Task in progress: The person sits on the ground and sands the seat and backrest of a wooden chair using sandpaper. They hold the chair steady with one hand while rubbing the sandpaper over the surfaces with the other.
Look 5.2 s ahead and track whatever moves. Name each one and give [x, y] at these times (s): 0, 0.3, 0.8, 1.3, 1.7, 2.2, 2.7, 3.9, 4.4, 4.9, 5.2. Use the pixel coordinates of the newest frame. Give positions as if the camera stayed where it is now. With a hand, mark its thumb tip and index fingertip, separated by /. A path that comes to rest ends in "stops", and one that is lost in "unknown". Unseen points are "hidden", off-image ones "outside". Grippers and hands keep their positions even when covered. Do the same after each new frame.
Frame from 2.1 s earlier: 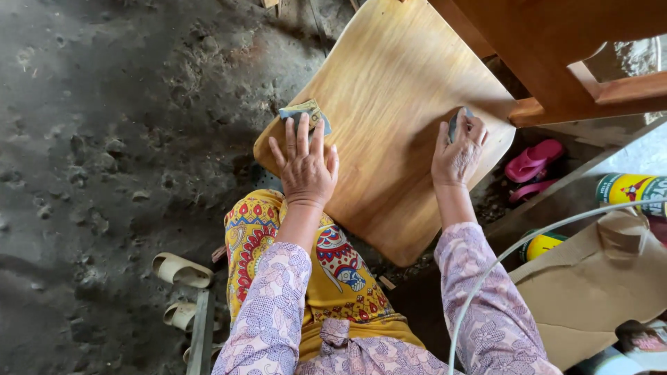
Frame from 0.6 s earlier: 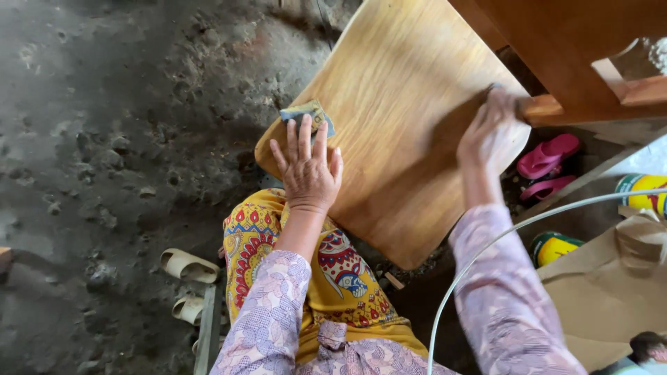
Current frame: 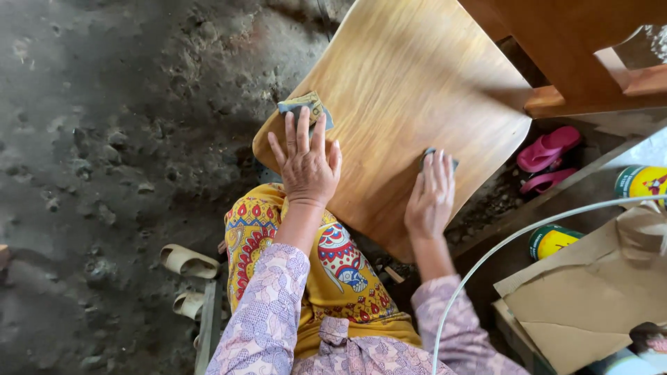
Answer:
folded gray sandpaper with yellow backing: [305, 109] [308, 112] [303, 113] [305, 115] [303, 113] [306, 114] [303, 111] [308, 125] [316, 138] [320, 143] [315, 149]
folded gray sandpaper: [439, 160] [490, 78] [395, 218] [468, 68] [403, 199] [456, 74] [392, 196] [426, 189] stops
left hand: [334, 144]/[322, 116] [337, 146]/[323, 118] [333, 145]/[319, 119] [334, 148]/[321, 122] [333, 146]/[320, 119] [334, 146]/[321, 120] [332, 145]/[319, 120] [336, 156]/[330, 128] [336, 159]/[331, 152] [339, 163]/[331, 139] [326, 165]/[325, 156]
right hand: [422, 170]/[430, 153] [472, 89]/[482, 73] [382, 232]/[383, 212] [451, 83]/[460, 64] [388, 216]/[390, 193] [436, 90]/[443, 68] [377, 211]/[380, 189] [405, 208]/[412, 185] stops

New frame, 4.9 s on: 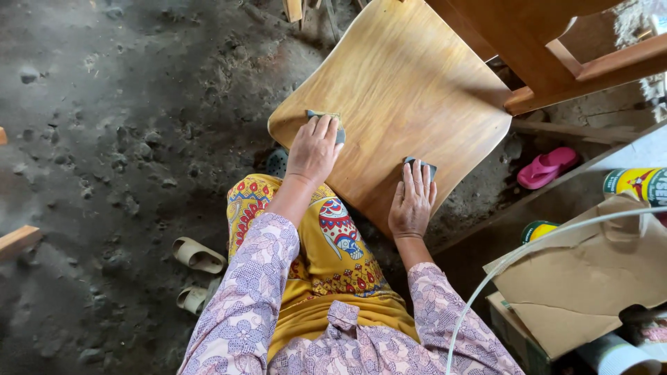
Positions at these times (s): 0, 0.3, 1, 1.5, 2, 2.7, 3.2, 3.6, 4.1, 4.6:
folded gray sandpaper with yellow backing: [326, 123] [321, 126] [368, 113] [363, 142] [354, 161] [391, 131] [400, 125] [395, 124] [387, 115] [330, 147]
folded gray sandpaper: [419, 169] [420, 167] [449, 149] stops
left hand: [342, 142]/[335, 119] [330, 141]/[330, 132] [378, 135]/[378, 119] [370, 162]/[376, 148] [359, 181]/[368, 165] [395, 159]/[402, 141] [403, 148]/[412, 134] [396, 148]/[406, 133] [390, 139]/[400, 124] [335, 168]/[344, 151]
right hand: [400, 184]/[406, 164] [400, 184]/[406, 164] [429, 166]/[437, 145] stops

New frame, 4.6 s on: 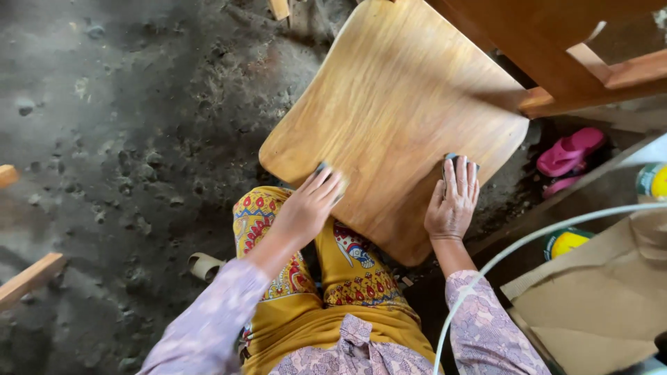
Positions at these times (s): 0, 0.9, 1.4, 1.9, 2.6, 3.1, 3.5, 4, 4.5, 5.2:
folded gray sandpaper with yellow backing: [329, 177] [283, 165] [350, 61] [319, 179] [366, 145] [413, 113] [457, 53] [359, 184] [343, 227] [308, 198]
folded gray sandpaper: [460, 165] [462, 165] [461, 165] [461, 167] [463, 165] [463, 165] [458, 167] [459, 167] [439, 191] [466, 153]
left hand: [337, 198]/[346, 181] [294, 186]/[300, 171] [361, 90]/[364, 70] [333, 199]/[334, 182] [376, 170]/[382, 154] [415, 136]/[424, 124] [453, 79]/[458, 70] [370, 205]/[373, 191] [325, 222]/[333, 224] [299, 204]/[305, 198]
right hand: [440, 184]/[448, 161] [442, 184]/[449, 162] [442, 184]/[450, 161] [442, 184]/[450, 161] [442, 183]/[450, 161] [440, 184]/[451, 161] [436, 187]/[444, 163] [438, 184]/[448, 162] [418, 205]/[427, 186] [452, 167]/[460, 151]

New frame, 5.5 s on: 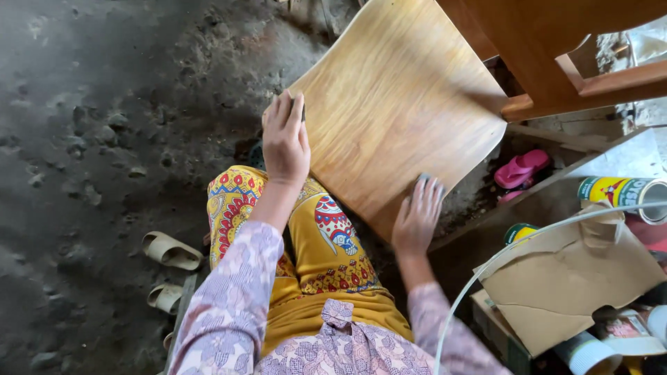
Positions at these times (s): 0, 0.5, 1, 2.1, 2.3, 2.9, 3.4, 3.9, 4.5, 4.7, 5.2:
folded gray sandpaper: [429, 184] [482, 126] [409, 198] [465, 113] [491, 88] [414, 139] [425, 109] [466, 76] [382, 134] [455, 69] [368, 137]
left hand: [301, 118]/[300, 96] [309, 110]/[309, 90] [307, 109]/[308, 87] [310, 115]/[310, 91] [309, 114]/[311, 92] [308, 112]/[310, 90] [310, 115]/[312, 91] [312, 115]/[313, 90] [311, 114]/[313, 90] [312, 116]/[315, 92] [313, 107]/[308, 83]
right hand: [409, 196]/[422, 179] [461, 137]/[476, 122] [393, 210]/[404, 191] [453, 125]/[461, 110] [477, 96]/[487, 81] [406, 155]/[413, 134] [409, 128]/[419, 108] [453, 91]/[462, 72] [382, 149]/[385, 127] [448, 84]/[454, 66] [359, 158]/[358, 134]

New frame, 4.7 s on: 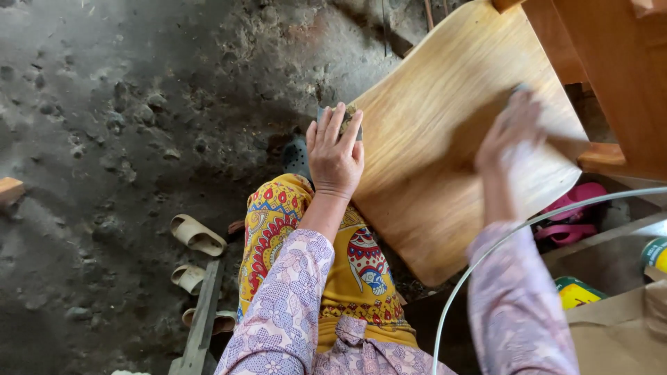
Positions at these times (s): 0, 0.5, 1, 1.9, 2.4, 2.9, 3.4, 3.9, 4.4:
folded gray sandpaper with yellow backing: [341, 119] [340, 115] [335, 118] [333, 115] [333, 116] [330, 116] [335, 118] [299, 162] [312, 220]
folded gray sandpaper: [523, 96] [411, 164] [481, 91] [392, 136] [435, 61] [463, 33] [418, 179] [479, 211] [476, 212]
left hand: [353, 136]/[361, 112] [357, 130]/[355, 103] [352, 133]/[349, 108] [349, 132]/[346, 105] [349, 132]/[345, 107] [349, 131]/[344, 105] [352, 131]/[349, 108] [291, 163]/[295, 150] [292, 211]/[300, 201]
right hand: [511, 112]/[523, 93] [396, 185]/[400, 159] [472, 99]/[487, 87] [378, 161]/[374, 135] [415, 88]/[417, 69] [455, 57]/[455, 29] [401, 199]/[403, 175] [455, 227]/[467, 208] [456, 224]/[465, 205]

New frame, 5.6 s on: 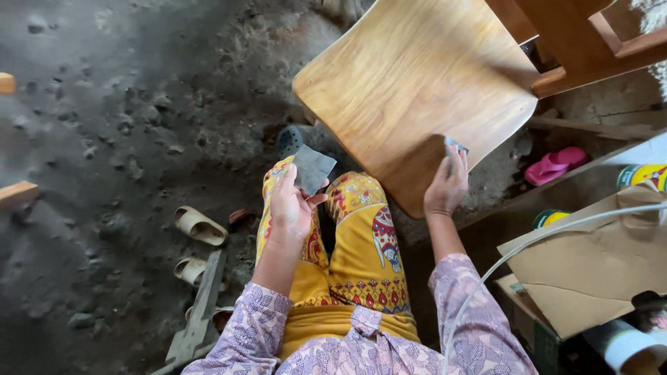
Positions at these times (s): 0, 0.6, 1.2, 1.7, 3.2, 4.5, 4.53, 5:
folded gray sandpaper with yellow backing: [312, 169] [345, 181] [377, 175] [382, 204] [354, 126] [308, 71] [308, 67] [365, 14]
folded gray sandpaper: [455, 148] [413, 184] [381, 199] [386, 224] hidden hidden hidden hidden
left hand: [293, 165]/[305, 169] [334, 182]/[337, 175] [362, 181]/[370, 172] [388, 207]/[382, 176] [376, 149]/[377, 134] [318, 85]/[316, 67] [321, 81]/[317, 63] [372, 26]/[375, 12]
right hand: [449, 156]/[453, 148] [432, 176]/[426, 179] [368, 217]/[370, 214] [404, 197]/[407, 186] [472, 159]/[471, 162] [482, 159]/[477, 166] [482, 159]/[477, 167] [477, 162]/[477, 169]

